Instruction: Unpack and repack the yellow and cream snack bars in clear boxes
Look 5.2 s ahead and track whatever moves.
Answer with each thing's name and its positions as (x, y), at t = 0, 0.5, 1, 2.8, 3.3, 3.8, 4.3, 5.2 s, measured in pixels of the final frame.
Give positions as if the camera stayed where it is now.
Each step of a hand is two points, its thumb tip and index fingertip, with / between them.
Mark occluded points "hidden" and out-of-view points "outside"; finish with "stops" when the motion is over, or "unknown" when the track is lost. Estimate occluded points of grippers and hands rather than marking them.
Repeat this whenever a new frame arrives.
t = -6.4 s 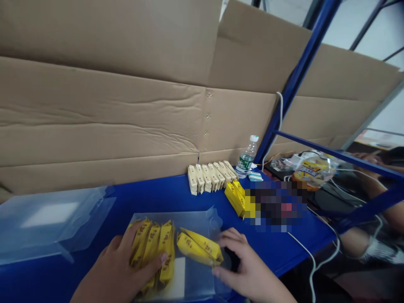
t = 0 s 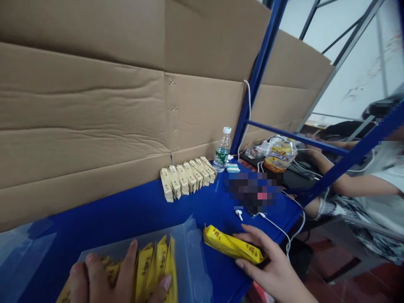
clear plastic box for yellow bars: hidden hidden (136, 285) (128, 278) (130, 294) outside (134, 299) outside
yellow snack bar: hidden hidden (145, 274) hidden hidden (146, 297) (144, 288) (123, 297)
yellow snack bar: hidden hidden (164, 273) hidden hidden outside (157, 294) outside
yellow snack bar: (232, 245) (231, 252) (194, 259) (170, 269) (169, 302) outside outside outside
right hand: (239, 257)/(240, 230) (237, 261)/(233, 251) (203, 277)/(193, 255) outside/(165, 252) unknown

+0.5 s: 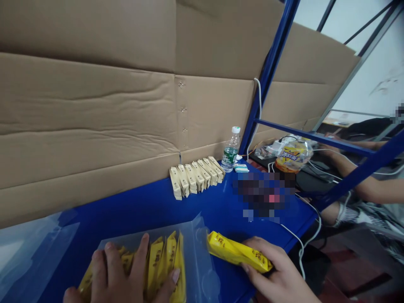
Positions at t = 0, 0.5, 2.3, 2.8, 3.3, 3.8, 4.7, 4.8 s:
clear plastic box for yellow bars: hidden (147, 275) (141, 266) (143, 281) (145, 296) (146, 287) (129, 290) (127, 288)
yellow snack bar: hidden (156, 265) hidden hidden (156, 285) (155, 277) (136, 284) (135, 281)
yellow snack bar: hidden (173, 266) hidden hidden (170, 297) (166, 285) (141, 297) (140, 295)
yellow snack bar: (239, 252) (201, 255) (178, 262) (178, 292) outside (176, 300) outside outside
right hand: (245, 261)/(240, 250) (210, 274)/(200, 251) outside/(174, 246) unknown

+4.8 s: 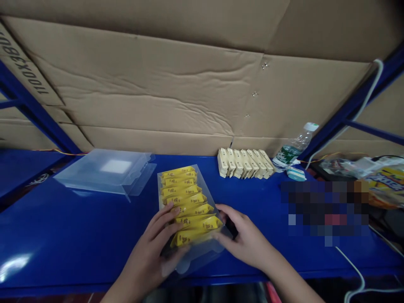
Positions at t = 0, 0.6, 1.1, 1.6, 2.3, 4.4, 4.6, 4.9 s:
clear plastic box for yellow bars: (188, 213) (187, 224) (191, 242) (194, 238) (195, 241) (195, 243) (194, 229) (194, 225)
yellow snack bar: (193, 211) (187, 224) (193, 245) (195, 241) (196, 244) (196, 243) (194, 231) (195, 229)
yellow snack bar: (195, 221) (189, 236) (194, 257) (196, 254) (199, 258) (197, 256) (196, 243) (197, 239)
yellow snack bar: (197, 232) (191, 253) (194, 274) (198, 271) (202, 275) (200, 273) (199, 258) (198, 252)
left hand: (182, 242)/(183, 227) (167, 266)/(166, 244) (158, 292)/outside (168, 302)/(172, 299) outside unknown
right hand: (217, 233)/(213, 206) (218, 267)/(216, 234) (228, 294)/(227, 265) (231, 292)/(221, 293) outside/(223, 285) (220, 302)/(219, 291) (208, 287)/(215, 281) (215, 280)/(211, 276)

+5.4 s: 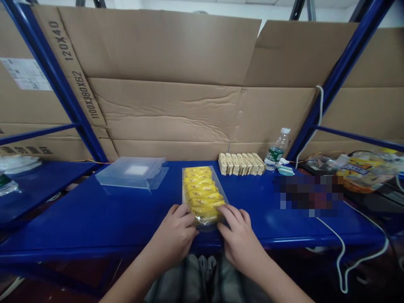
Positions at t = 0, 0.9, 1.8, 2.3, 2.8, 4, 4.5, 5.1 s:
left hand: (198, 230)/(193, 238) (198, 230)/(196, 236) (197, 231)/(198, 234) (199, 227)/(198, 229) (197, 227)/(199, 228) unknown
right hand: (229, 235)/(219, 232) (220, 233)/(215, 230) (221, 235)/(216, 228) (211, 231)/(214, 229) (211, 234)/(215, 231) (211, 233)/(217, 235) (209, 233)/(216, 234) (212, 231)/(217, 230)

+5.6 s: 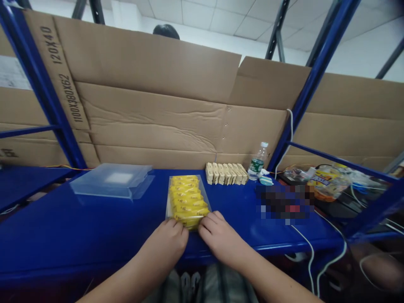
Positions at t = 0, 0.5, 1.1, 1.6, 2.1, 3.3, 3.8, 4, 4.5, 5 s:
clear plastic box for yellow bars: (187, 201) (186, 202) (185, 202) (188, 199) (190, 200) (187, 193) (146, 178) (129, 172) stops
empty clear plastic box with white label: (114, 181) (114, 181) (114, 181) (114, 181) (114, 181) hidden hidden hidden (178, 192) (172, 198)
yellow snack bar: (189, 205) (188, 205) (188, 204) (188, 204) (188, 204) (186, 193) (150, 181) (134, 176) stops
yellow snack bar: (190, 212) (190, 212) (189, 211) (189, 211) (190, 212) (190, 199) (158, 181) (142, 175) stops
yellow snack bar: (191, 221) (190, 221) (189, 221) (189, 219) (191, 221) (195, 205) (167, 180) (150, 173) stops
left hand: (177, 235)/(182, 239) (171, 238)/(180, 240) (170, 231)/(179, 238) (174, 220)/(180, 209) (180, 225)/(181, 209) unknown
right hand: (198, 233)/(200, 234) (209, 228)/(196, 226) (205, 224)/(200, 224) (205, 220)/(198, 218) (204, 222)/(200, 214) (186, 230)/(191, 199) (164, 196)/(166, 173) (165, 190)/(166, 171) (218, 171)/(216, 173) (205, 177)/(207, 169)

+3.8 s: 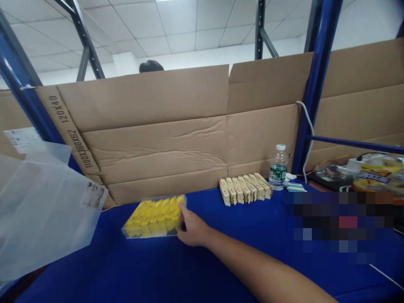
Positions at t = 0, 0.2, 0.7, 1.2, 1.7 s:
clear plastic box for yellow bars: (155, 217) (138, 214) stops
yellow snack bar: (163, 215) (146, 212) stops
yellow snack bar: (171, 213) (154, 209) stops
yellow snack bar: (180, 210) (161, 206) stops
right hand: (179, 235)/(177, 204) (179, 225)/(177, 201) (234, 191)/(232, 193) (220, 200)/(222, 189) (226, 205)/(225, 200)

